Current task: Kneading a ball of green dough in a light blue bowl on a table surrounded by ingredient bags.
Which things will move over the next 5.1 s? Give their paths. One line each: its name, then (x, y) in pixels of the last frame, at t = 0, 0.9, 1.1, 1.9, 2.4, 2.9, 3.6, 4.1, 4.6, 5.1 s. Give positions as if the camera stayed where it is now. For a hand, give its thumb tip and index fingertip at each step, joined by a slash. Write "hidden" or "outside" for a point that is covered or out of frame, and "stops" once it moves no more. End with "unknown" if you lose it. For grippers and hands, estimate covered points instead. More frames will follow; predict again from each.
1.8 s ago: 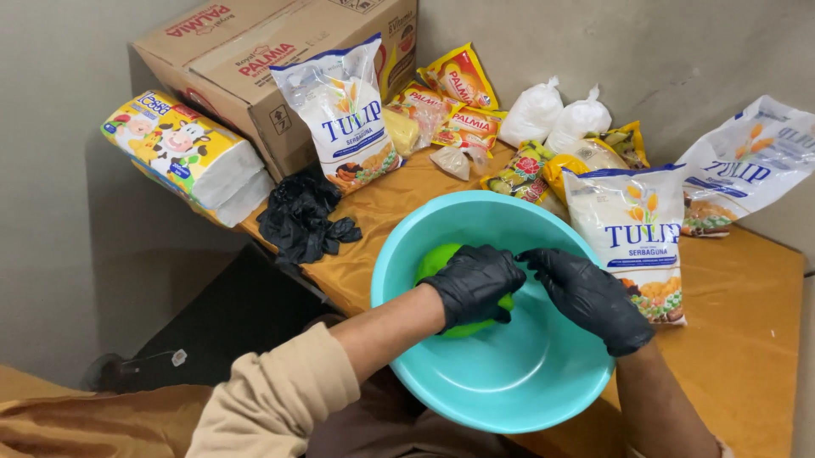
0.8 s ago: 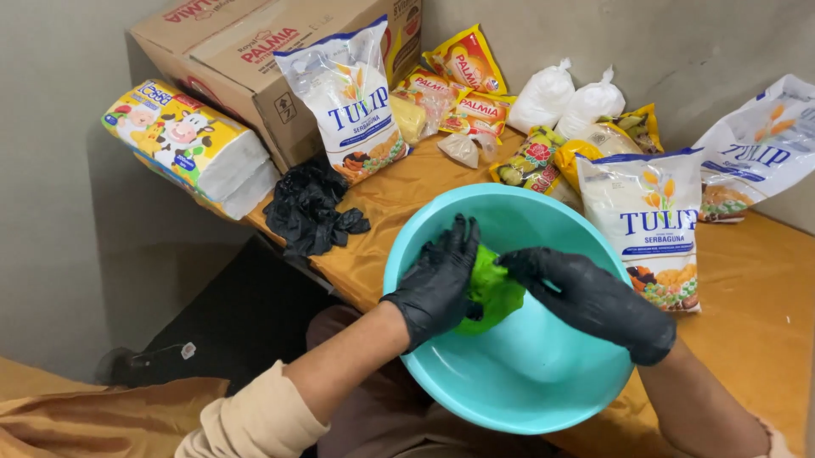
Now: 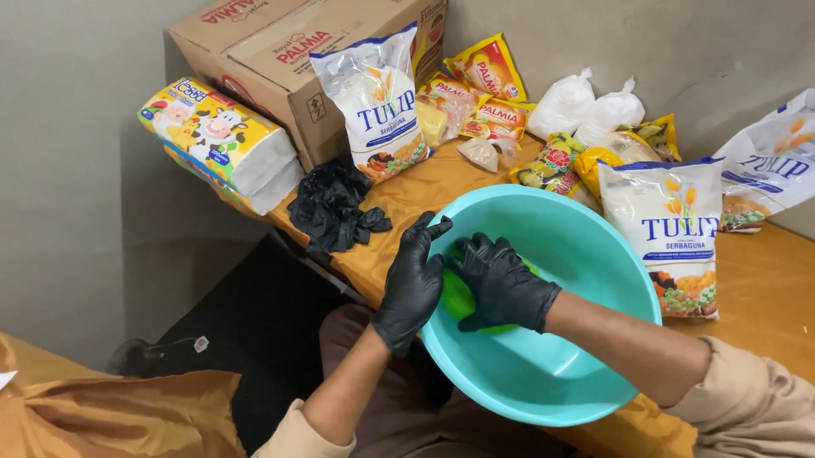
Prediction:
green dough ball: (484, 288) (513, 267) (516, 267) (514, 280) (507, 292) (504, 283) (524, 292) (514, 287) (525, 289) (500, 290)
left hand: (436, 255)/(448, 217) (492, 252)/(495, 227) (520, 280)/(506, 256) (521, 350)/(508, 316) (445, 240)/(468, 202) (448, 241)/(465, 204) (439, 273)/(455, 219) (444, 263)/(464, 217) (536, 322)/(534, 306) (465, 244)/(455, 225)
right hand: (463, 332)/(449, 262) (541, 307)/(534, 253) (551, 290)/(534, 259) (524, 263)/(520, 247) (513, 293)/(499, 263) (513, 358)/(492, 275) (518, 313)/(519, 264) (536, 315)/(523, 274) (566, 312)/(558, 274) (521, 306)/(525, 286)

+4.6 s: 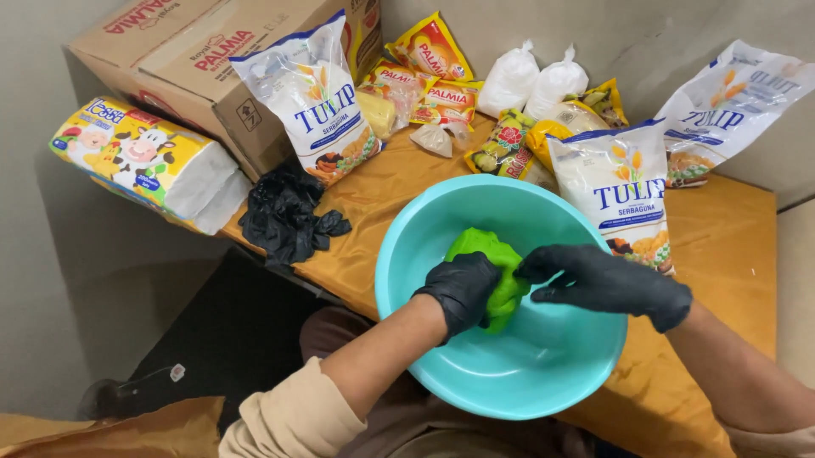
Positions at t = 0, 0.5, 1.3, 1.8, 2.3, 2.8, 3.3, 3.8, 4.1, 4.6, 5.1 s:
green dough ball: (488, 276) (465, 280) (460, 302) (464, 280) (473, 278) (478, 275) (472, 278) (472, 279) (472, 279) (467, 277) (473, 291)
left hand: (501, 308)/(498, 292) (418, 243)/(406, 224) (394, 284)/(389, 225) (463, 273)/(454, 256) (479, 284)/(464, 269) (483, 271)/(468, 266) (469, 296)/(469, 278) (462, 299)/(460, 290) (462, 307)/(469, 278) (405, 262)/(390, 222) (395, 270)/(385, 220)
right hand: (528, 294)/(518, 257) (487, 293)/(489, 272) (465, 319)/(442, 276) (485, 299)/(466, 260) (489, 297)/(483, 253) (502, 245)/(495, 231) (494, 288)/(475, 259) (496, 314)/(483, 298) (479, 253)/(469, 248) (447, 273)/(442, 230) (483, 351)/(475, 298)

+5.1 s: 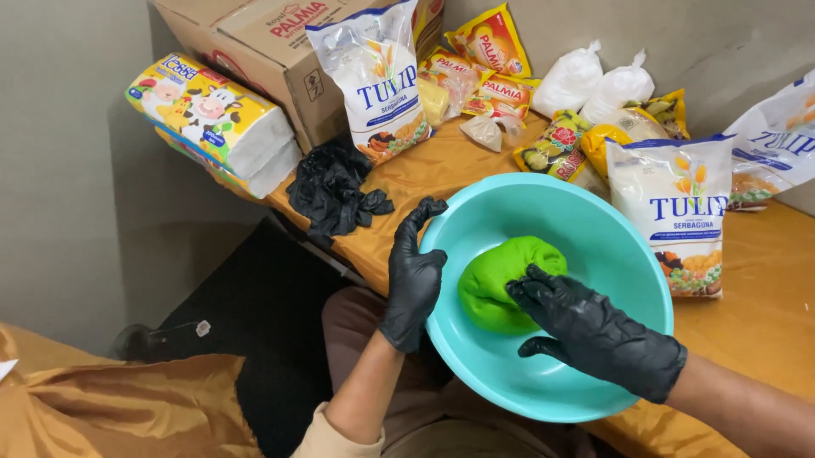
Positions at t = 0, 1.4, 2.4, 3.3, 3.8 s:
green dough ball: (512, 284) (550, 277) (519, 278) (519, 267) (514, 274)
left hand: (441, 251)/(437, 201) (563, 292)/(560, 230) (559, 297)/(568, 277) (579, 303)/(559, 273) (568, 249)/(527, 248)
right hand: (515, 345)/(513, 291) (562, 276)/(542, 248) (601, 249)/(601, 233) (599, 250)/(598, 234) (590, 260)/(590, 250)

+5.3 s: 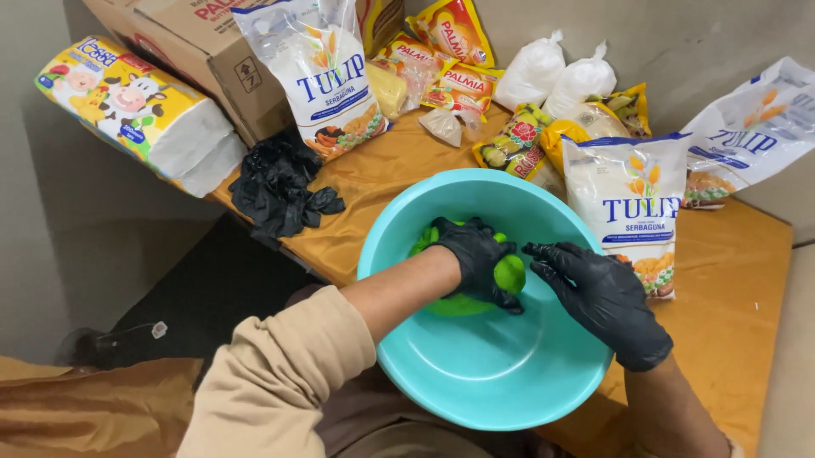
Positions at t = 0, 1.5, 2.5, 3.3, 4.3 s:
green dough ball: (467, 268) (473, 262) (483, 275) (468, 261) (469, 271)
left hand: (511, 314)/(516, 251) (387, 261)/(397, 206) (481, 279)/(469, 255) (410, 237)/(411, 218) (410, 241)/(403, 207)
right hand: (539, 272)/(536, 256) (437, 261)/(448, 220) (494, 299)/(492, 243) (478, 266)/(469, 224) (483, 326)/(476, 277)

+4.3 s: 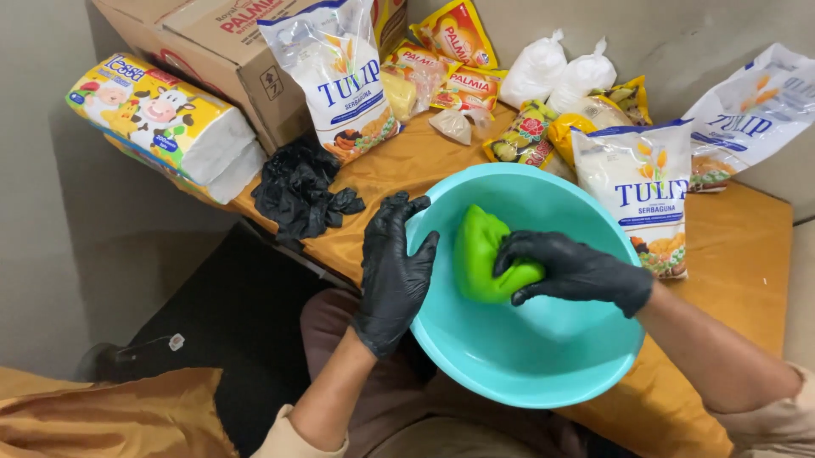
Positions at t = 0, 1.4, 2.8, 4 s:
green dough ball: (494, 257) (480, 255) (495, 273) (497, 240)
left hand: (437, 231)/(428, 199) (432, 235)/(428, 203) (507, 265)/(474, 260) (411, 251)/(425, 209)
right hand: (511, 307)/(501, 262) (460, 326)/(439, 243) (516, 300)/(518, 237) (478, 239)/(483, 201)

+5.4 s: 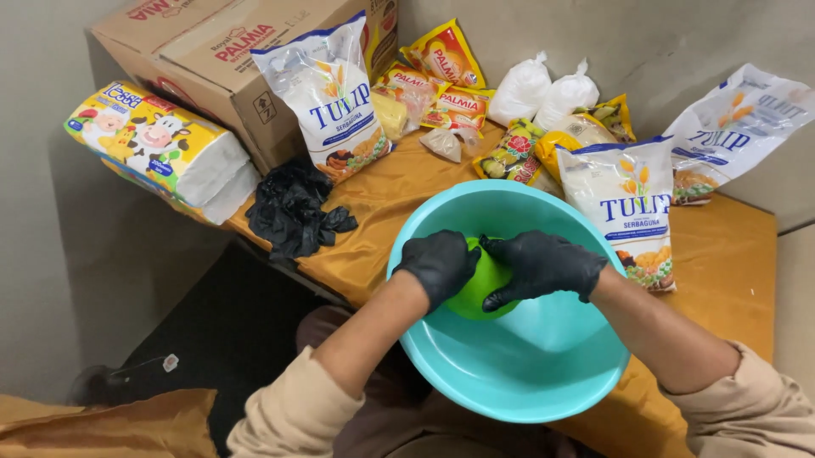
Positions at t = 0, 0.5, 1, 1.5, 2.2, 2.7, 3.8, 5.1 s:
green dough ball: (481, 280) (475, 276) (493, 268) (487, 286) (469, 272) (485, 264) (471, 294) (495, 257)
left hand: (477, 250)/(461, 238) (404, 265)/(421, 226) (445, 263)/(439, 229) (494, 289)/(477, 274) (451, 231)/(445, 222) (405, 244)/(432, 219) (476, 270)/(447, 281) (432, 260)/(440, 226)
right hand: (481, 315)/(482, 249) (437, 306)/(429, 250) (506, 285)/(500, 243) (503, 300)/(503, 259) (439, 294)/(466, 238) (453, 229)/(470, 213) (496, 330)/(486, 270) (514, 291)/(516, 241)

